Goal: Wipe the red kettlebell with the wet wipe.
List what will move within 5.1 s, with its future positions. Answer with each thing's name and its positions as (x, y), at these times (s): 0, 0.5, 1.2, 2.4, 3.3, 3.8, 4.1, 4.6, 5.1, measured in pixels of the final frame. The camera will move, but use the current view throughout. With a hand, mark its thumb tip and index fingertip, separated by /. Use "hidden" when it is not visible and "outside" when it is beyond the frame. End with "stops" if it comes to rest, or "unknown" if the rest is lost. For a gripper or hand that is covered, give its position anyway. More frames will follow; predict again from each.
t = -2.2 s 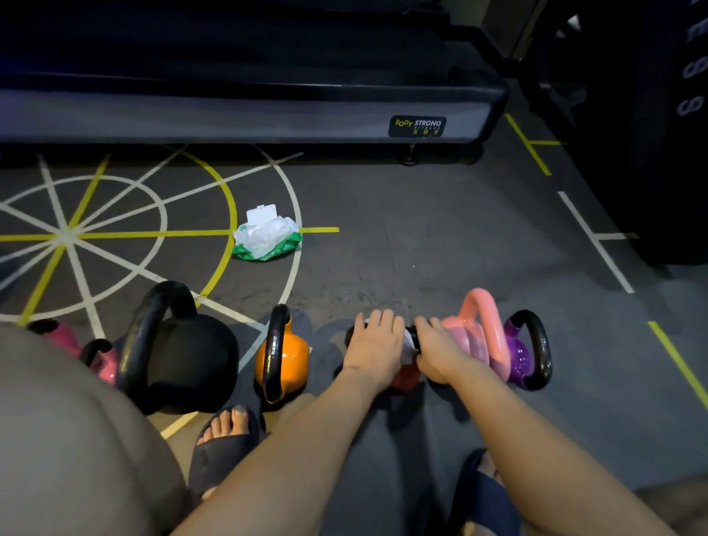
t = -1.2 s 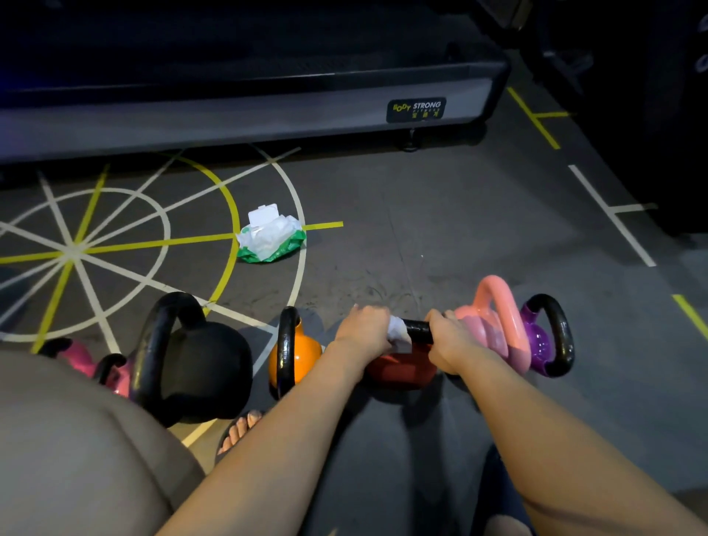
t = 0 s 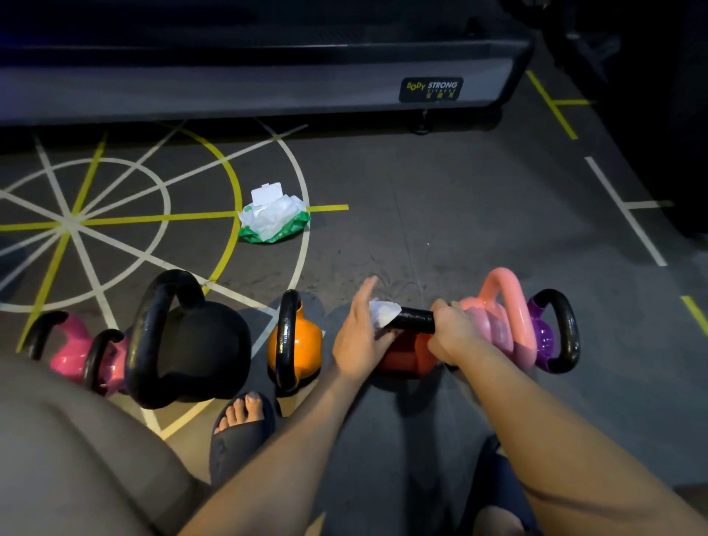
white wet wipe: (383, 314) (369, 325) (362, 328) (366, 305) (375, 313) (389, 315) (380, 317) (352, 342) (356, 341)
left hand: (397, 333)/(376, 283) (397, 335)/(379, 320) (390, 367)/(372, 327) (389, 335)/(372, 290) (391, 330)/(380, 296) (397, 331)/(393, 303) (390, 332)/(373, 296) (339, 346)/(334, 345) (356, 333)/(346, 309)
right hand: (439, 335)/(435, 319) (436, 336)/(435, 319) (441, 337)/(435, 320) (433, 336)/(432, 318) (437, 335)/(433, 320) (439, 339)/(434, 318) (436, 334)/(432, 319) (427, 338)/(431, 317) (387, 332)/(417, 293)

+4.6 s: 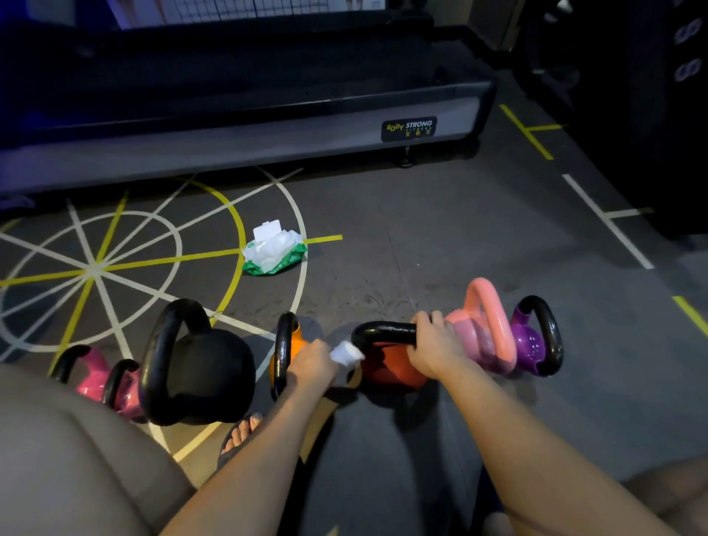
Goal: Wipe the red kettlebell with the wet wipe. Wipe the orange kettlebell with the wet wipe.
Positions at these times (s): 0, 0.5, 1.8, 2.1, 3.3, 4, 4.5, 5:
red kettlebell with black handle: (392, 358) (391, 361) (403, 343) (400, 344) stops
orange kettlebell with black handle: (290, 353) (290, 353) (290, 353) (290, 353) (290, 353) (300, 358) (309, 368) (298, 381)
white wet wipe: (345, 356) (346, 353) (361, 329) (348, 343) (313, 286) (324, 300) (344, 349) (349, 372)
left hand: (332, 360)/(328, 360) (344, 344)/(336, 325) (349, 326)/(355, 313) (334, 336)/(340, 320) (274, 283)/(280, 274) (302, 344)/(299, 334) (296, 359)/(309, 343) (303, 387)/(295, 387)
right hand: (412, 346)/(416, 327) (373, 341)/(401, 306) (400, 300)/(418, 325) (391, 305)/(418, 326) (313, 285)/(323, 281) (307, 283)/(317, 283) (335, 327)/(334, 321) (344, 368)/(345, 380)

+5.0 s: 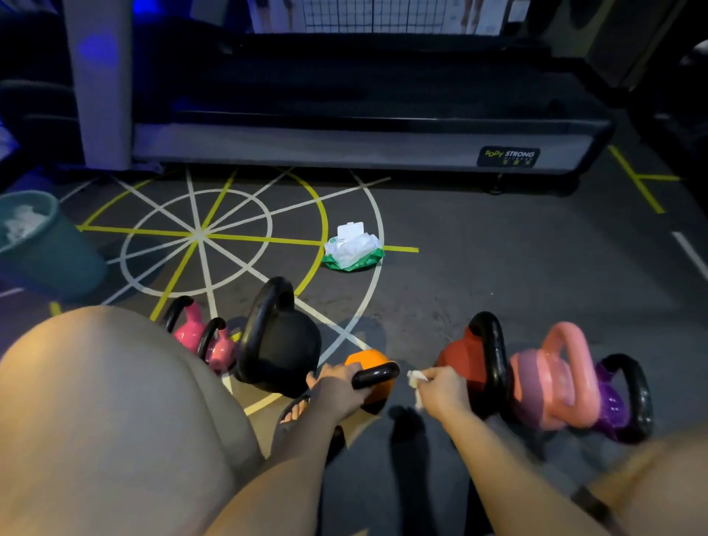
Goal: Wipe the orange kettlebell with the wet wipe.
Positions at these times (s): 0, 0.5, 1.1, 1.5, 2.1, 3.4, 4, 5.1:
orange kettlebell with black handle: (370, 377) (360, 374) (357, 372) (357, 366) (363, 365) (375, 362) (375, 369) (371, 354)
white wet wipe: (417, 381) (389, 356) (384, 359) (391, 359) (398, 352) (413, 351) (416, 348) (390, 324)
left hand: (371, 384)/(361, 381) (353, 396)/(354, 394) (354, 392)/(356, 389) (370, 383)/(357, 387) (356, 375)/(359, 380) (371, 355)/(355, 327) (371, 368)/(364, 357) (362, 380)/(366, 342)
right hand: (413, 376)/(411, 388) (394, 352)/(388, 358) (389, 362)/(384, 364) (399, 348)/(388, 365) (402, 352)/(396, 365) (416, 344)/(412, 346) (425, 350)/(415, 348) (400, 330)/(391, 324)

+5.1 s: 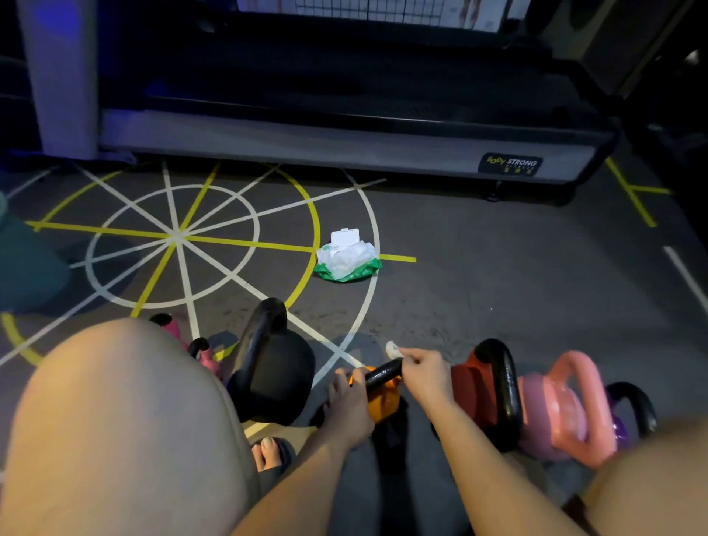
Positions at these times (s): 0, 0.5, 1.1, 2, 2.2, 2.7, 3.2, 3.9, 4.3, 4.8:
orange kettlebell with black handle: (376, 390) (378, 399) (382, 402) (378, 403) (380, 389) (379, 400) (377, 399) (368, 405) (375, 395) (366, 404)
white wet wipe: (394, 351) (403, 354) (385, 365) (383, 363) (362, 367) (395, 360) (418, 340) (397, 363) (350, 387) (397, 365)
left hand: (364, 414)/(367, 371) (377, 416)/(374, 383) (368, 415)/(370, 376) (362, 403)/(367, 381) (366, 397)/(367, 385) (361, 405)/(365, 377) (356, 408)/(362, 373) (344, 417)/(343, 394) (337, 422)/(345, 405) (336, 409)/(335, 375)
right hand: (405, 358)/(395, 351) (405, 387)/(404, 349) (412, 413)/(401, 360) (405, 423)/(387, 367) (387, 426)/(370, 373) (412, 391)/(399, 375) (422, 349)/(430, 336) (395, 387)/(384, 358) (356, 423)/(332, 398) (399, 390)/(387, 359)

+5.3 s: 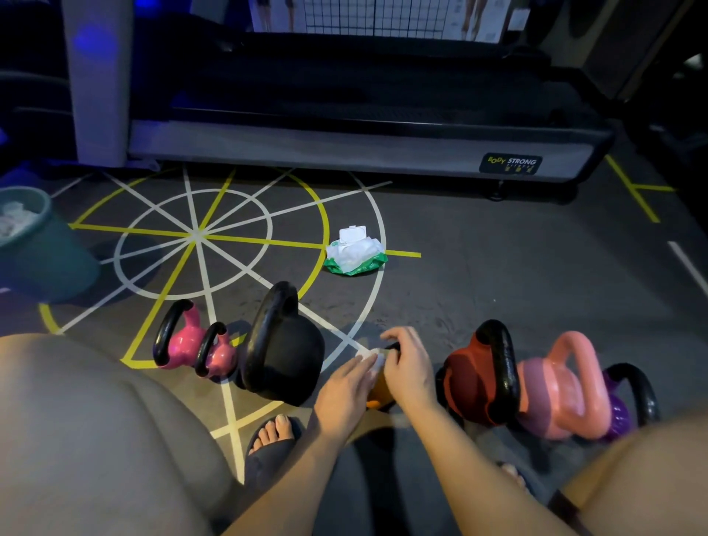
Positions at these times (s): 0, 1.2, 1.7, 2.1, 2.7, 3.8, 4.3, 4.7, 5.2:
orange kettlebell with black handle: (379, 382) (394, 379) (395, 377) (399, 377) (387, 372) (387, 373) (388, 368) (388, 372) (404, 379)
white wet wipe: (371, 357) (380, 340) (387, 338) (391, 339) (372, 329) (368, 333) (358, 342) (363, 344) (399, 347)
left hand: (372, 371)/(370, 349) (376, 352)/(377, 332) (380, 346)/(385, 327) (386, 348)/(391, 330) (365, 332)/(377, 333) (359, 347)/(368, 339) (369, 365)/(371, 364) (357, 352)/(367, 346) (391, 368)/(419, 349)
right hand: (396, 355)/(379, 336) (406, 371)/(411, 368) (409, 369)/(412, 361) (419, 385)/(416, 363) (417, 380)/(419, 361) (412, 377)/(418, 364) (422, 384)/(419, 365) (416, 377)/(419, 363) (435, 392)/(452, 356)

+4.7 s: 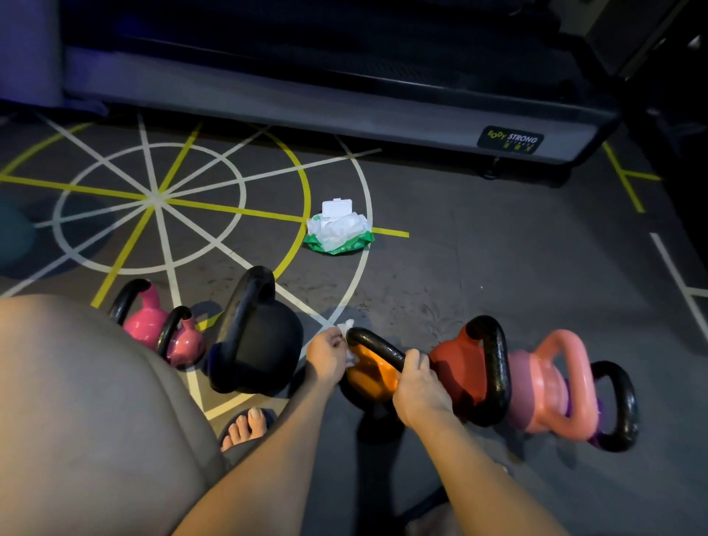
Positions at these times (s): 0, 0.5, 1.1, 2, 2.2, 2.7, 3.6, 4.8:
orange kettlebell with black handle: (373, 368) (391, 379) (386, 387) (391, 383) (391, 383) (388, 380) (388, 378) (367, 371)
white wet wipe: (346, 337) (388, 345) (405, 359) (418, 399) (408, 407) (426, 396) (431, 381) (359, 338)
left hand: (340, 345)/(351, 340) (378, 368)/(408, 347) (377, 354)/(385, 313) (398, 359)/(391, 338) (397, 360)/(390, 338) (398, 357)/(392, 338) (397, 356)/(393, 338) (362, 337)/(360, 322)
right hand: (403, 375)/(406, 359) (423, 393)/(442, 353) (398, 373)/(404, 346) (427, 413)/(413, 413) (408, 414)/(402, 412) (419, 412)/(414, 404) (420, 404)/(414, 382) (371, 364)/(391, 327)

